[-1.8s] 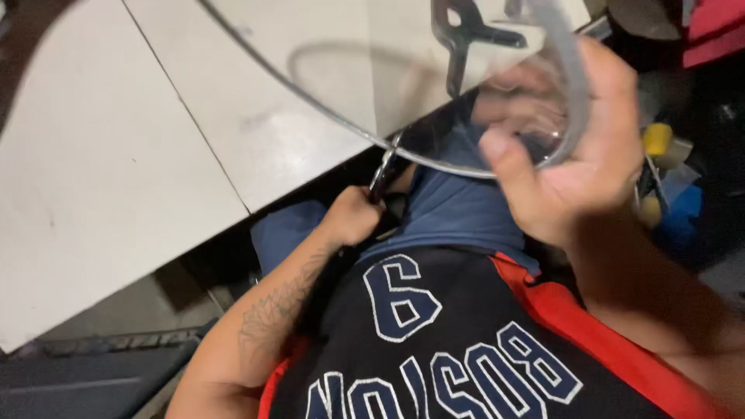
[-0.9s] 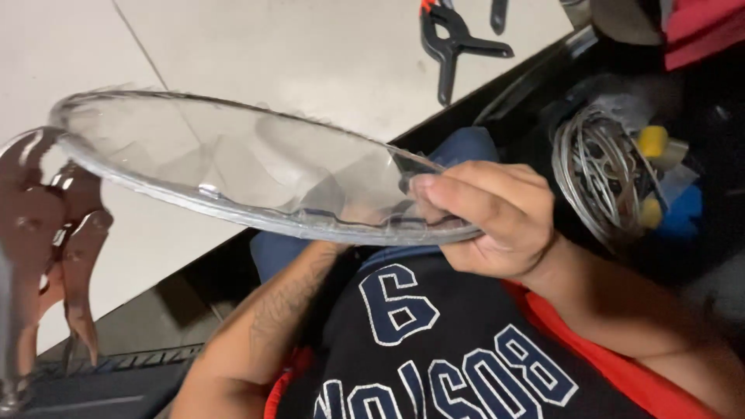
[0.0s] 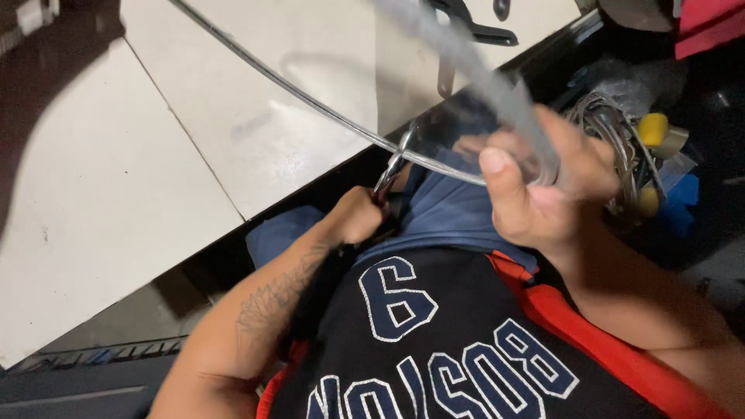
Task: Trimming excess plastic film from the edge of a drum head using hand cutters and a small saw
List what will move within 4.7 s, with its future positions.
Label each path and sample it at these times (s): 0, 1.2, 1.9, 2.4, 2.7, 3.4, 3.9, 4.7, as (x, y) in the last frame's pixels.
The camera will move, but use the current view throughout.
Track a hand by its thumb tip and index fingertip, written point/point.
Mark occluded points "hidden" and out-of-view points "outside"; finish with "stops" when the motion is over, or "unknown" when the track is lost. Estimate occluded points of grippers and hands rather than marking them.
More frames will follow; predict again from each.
clear drum head with metal rim: (355, 52) (371, 46) (277, 201) (304, 239) (301, 232) (294, 231) (304, 128) (353, 68)
red-handled hand cutters: (388, 178) (398, 180) (388, 197) (369, 200) (367, 195) (371, 193) (374, 201) (389, 188)
silver locking pliers: (41, 58) (24, 62) (72, 315) hidden hidden hidden (58, 197) (72, 159)
left hand: (387, 207)/(378, 217) (392, 218)/(402, 214) (371, 223)/(371, 225) (366, 227)/(372, 211) (362, 225)/(365, 217) (365, 221)/(372, 199) (380, 225)/(384, 223) (383, 232)/(400, 218)
right hand: (491, 152)/(527, 124) (500, 141)/(528, 95) (432, 240)/(454, 223) (402, 295)/(408, 292) (397, 286)/(408, 290) (395, 287)/(408, 285) (474, 205)/(481, 179) (520, 168)/(532, 167)

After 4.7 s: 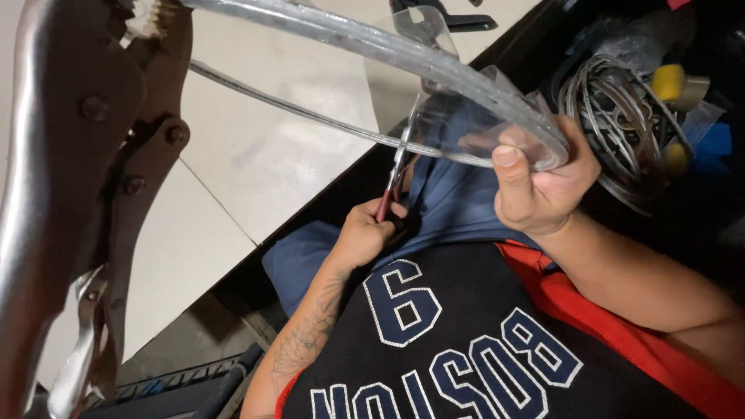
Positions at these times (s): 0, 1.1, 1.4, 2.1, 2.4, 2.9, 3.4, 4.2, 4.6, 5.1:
clear drum head with metal rim: (326, 76) (295, 60) (303, 40) (303, 31) (305, 40) (298, 79) (308, 70) (303, 81) (312, 60) (358, 97)
red-handled hand cutters: (392, 186) (375, 181) (371, 181) (374, 181) (373, 185) (368, 182) (365, 176) (371, 176) (360, 199) (355, 207)
silver locking pliers: (87, 198) (133, 176) (88, 159) (86, 143) (106, 165) (103, 221) (130, 203) (137, 230) (131, 181) (99, 204)
left hand: (393, 230)/(407, 214) (375, 224)/(383, 216) (373, 223)/(384, 212) (375, 224)/(385, 213) (381, 218)/(372, 208) (373, 223)/(374, 224) (379, 211)/(376, 215) (378, 211)/(375, 217) (345, 197)/(379, 212) (352, 237)/(348, 241)
right hand: (504, 142)/(518, 139) (438, 123)/(448, 57) (451, 84)/(462, 24) (452, 72)/(457, 36) (460, 88)/(469, 51) (438, 129)/(444, 103) (458, 123)/(461, 91) (451, 132)/(460, 102) (457, 106)/(464, 70) (463, 98)/(480, 81)

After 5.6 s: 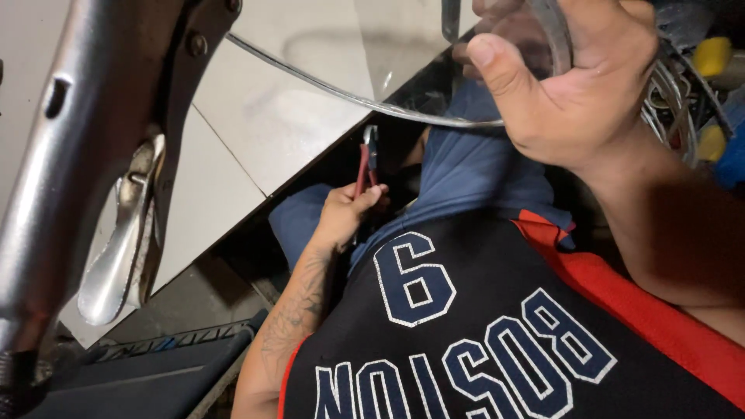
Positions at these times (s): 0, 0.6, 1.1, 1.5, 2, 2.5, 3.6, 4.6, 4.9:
clear drum head with metal rim: (361, 29) (340, 16) (325, 33) (343, 1) outside outside outside outside (300, 23)
red-handled hand cutters: (368, 161) (379, 149) stops
silver locking pliers: (99, 134) (119, 144) (132, 172) (149, 131) (167, 89) (193, 138) (280, 177) (333, 189) (311, 239)
left hand: (378, 190)/(384, 187) (382, 191)/(380, 192) (384, 178)/(366, 196) (388, 176)/(374, 189) (398, 176)/(367, 190) (394, 174)/(379, 192) (392, 172)/(374, 191) (395, 174)/(382, 190) (394, 174)/(366, 191)
right hand: (476, 31)/(494, 7) (469, 56)/(487, 3) (469, 90)/(479, 56) (482, 76)/(491, 43) (512, 34)/(521, 7) (507, 75)/(522, 45) (511, 79)/(508, 76) (523, 79)/(515, 94) (498, 110)/(539, 134)

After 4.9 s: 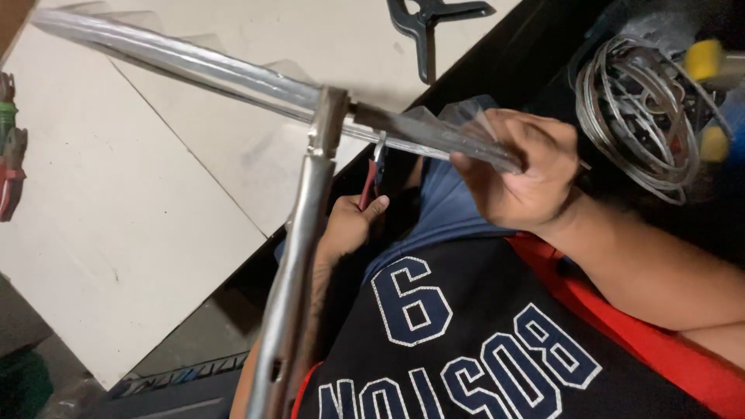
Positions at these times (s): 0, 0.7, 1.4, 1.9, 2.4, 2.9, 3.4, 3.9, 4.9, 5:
clear drum head with metal rim: (274, 91) (316, 95) (349, 113) (359, 102) (360, 101) (367, 123) (357, 158) (350, 169) (353, 89) (354, 80)
red-handled hand cutters: (372, 177) (370, 173) (374, 172) (375, 171) (366, 175) (375, 179) (375, 194) (373, 189) (369, 178) (370, 176)
silver locking pliers: (297, 274) (467, 260) (562, 278) (579, 275) (585, 272) (573, 286) (558, 298) (539, 311) (580, 255) (586, 249)
left hand: (386, 200)/(361, 217) (380, 200)/(372, 211) (376, 209)/(387, 204) (378, 206)/(371, 217) (367, 216)/(370, 219) (376, 217)/(379, 221) (379, 216)/(390, 208) (385, 214)/(375, 224) (374, 218)/(382, 212) (373, 219)/(382, 212)
right hand: (454, 148)/(495, 165) (544, 151)/(487, 98) (515, 140)/(531, 132) (515, 137)/(537, 134) (519, 157)/(514, 156) (508, 156)/(521, 161) (497, 155)/(506, 159) (478, 184)/(503, 168) (484, 136)/(492, 122) (486, 133)/(493, 122)

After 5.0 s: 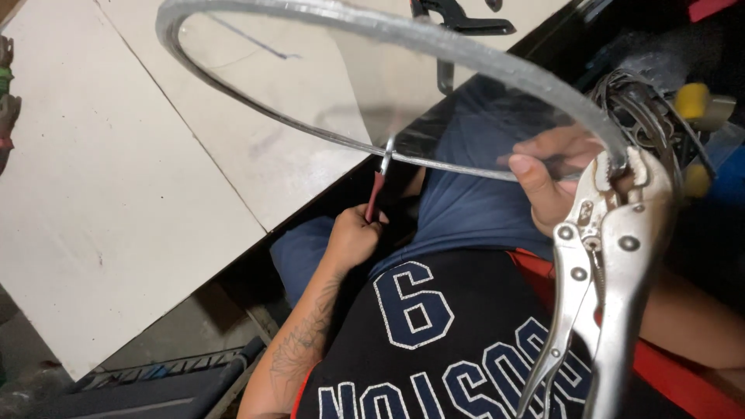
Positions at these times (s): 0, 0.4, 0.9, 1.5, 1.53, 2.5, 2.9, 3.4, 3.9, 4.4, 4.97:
clear drum head with metal rim: (384, 87) (385, 81) (390, 102) (377, 139) (376, 136) (405, 78) (395, 104) (337, 89) (420, 120) (417, 102) (385, 123)
red-handled hand cutters: (378, 184) (377, 186) (382, 188) (382, 192) (383, 191) (387, 192) (392, 194) (369, 178) (368, 183) (379, 185) (379, 187)
silver locking pliers: (605, 279) (597, 290) (594, 304) (573, 325) (577, 320) (601, 296) (587, 306) (548, 291) (601, 315) (602, 321) (574, 329)
left hand: (377, 227)/(386, 221) (372, 225)/(373, 229) (375, 230)/(389, 225) (380, 227)/(381, 232) (380, 228)/(384, 231) (384, 229)/(389, 230) (391, 232)/(397, 231) (372, 221)/(376, 222) (370, 220)/(368, 227) (374, 226)/(385, 223) (376, 226)/(381, 228)
right hand: (514, 154)/(519, 145) (513, 161)/(517, 166) (517, 170)/(514, 175) (511, 187)/(523, 180) (512, 184)/(525, 178) (522, 171)/(526, 184) (514, 175)/(519, 162) (488, 208)/(526, 134) (546, 224)/(522, 96) (542, 153)/(529, 118) (516, 171)/(502, 126)

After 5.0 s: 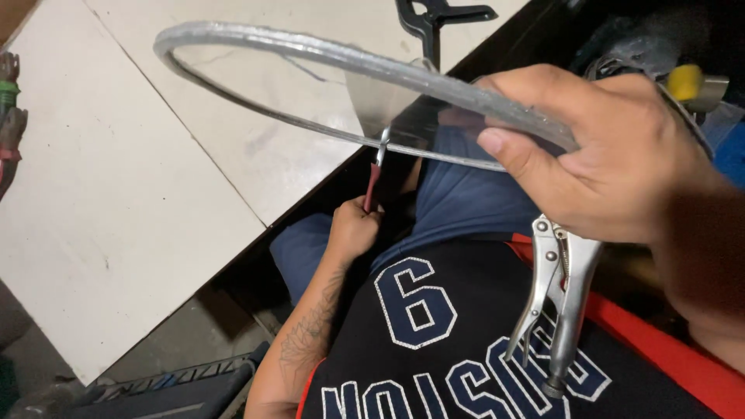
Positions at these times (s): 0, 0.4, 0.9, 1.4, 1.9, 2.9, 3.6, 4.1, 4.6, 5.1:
clear drum head with metal rim: (367, 95) (391, 62) (391, 74) (405, 56) (401, 68) (359, 84) (409, 35) (377, 71) (387, 54) (361, 63)
red-handled hand cutters: (375, 178) (383, 179) (382, 180) (387, 181) (388, 181) (375, 172) (387, 178) (389, 179) (392, 179) (372, 174)
silver locking pliers: (560, 285) (577, 267) (571, 272) (579, 266) (573, 272) (547, 270) (573, 243) (559, 257) (565, 250) (542, 228)
left hand: (374, 216)/(379, 219) (379, 218)/(388, 217) (381, 215)/(381, 221) (388, 220)/(396, 220) (387, 216)/(386, 223) (377, 212)/(379, 215) (384, 215)/(389, 217) (387, 216)/(392, 218) (389, 219)/(393, 220) (370, 217)/(381, 214)
right hand: (495, 134)/(479, 92) (509, 100)/(494, 64) (508, 108)/(499, 73) (522, 90)/(518, 59) (517, 104)/(511, 71) (502, 127)/(497, 99) (532, 69)/(535, 32) (504, 117)/(501, 85) (518, 103)/(515, 74) (491, 96)/(498, 68)

